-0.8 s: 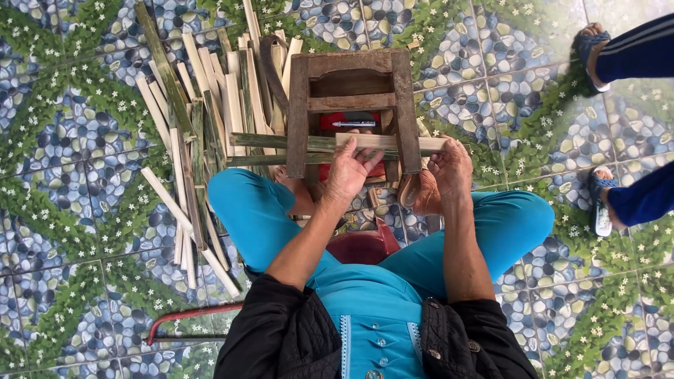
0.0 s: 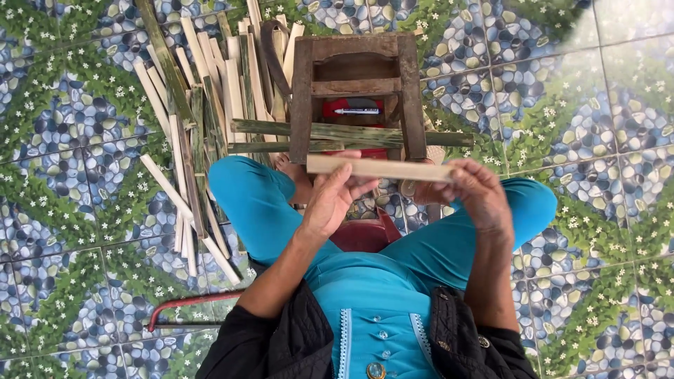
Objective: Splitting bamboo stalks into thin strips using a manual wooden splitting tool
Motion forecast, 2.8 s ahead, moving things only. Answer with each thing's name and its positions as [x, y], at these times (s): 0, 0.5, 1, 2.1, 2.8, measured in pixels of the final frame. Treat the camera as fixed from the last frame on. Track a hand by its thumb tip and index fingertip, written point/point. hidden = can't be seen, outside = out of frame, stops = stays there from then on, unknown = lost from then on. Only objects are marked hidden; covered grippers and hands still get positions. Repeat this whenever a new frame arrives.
flat pale bamboo strip: [381, 168] [368, 84] [367, 83] [360, 82] [360, 82]
left hand: [347, 161]/[357, 151] [340, 96]/[345, 90] [353, 112]/[359, 102] [350, 216]/[349, 216] [351, 215]/[356, 210]
right hand: [454, 169]/[446, 162] [434, 82]/[430, 82] [427, 73]/[426, 74] [547, 110]/[542, 108] [538, 133]/[534, 128]

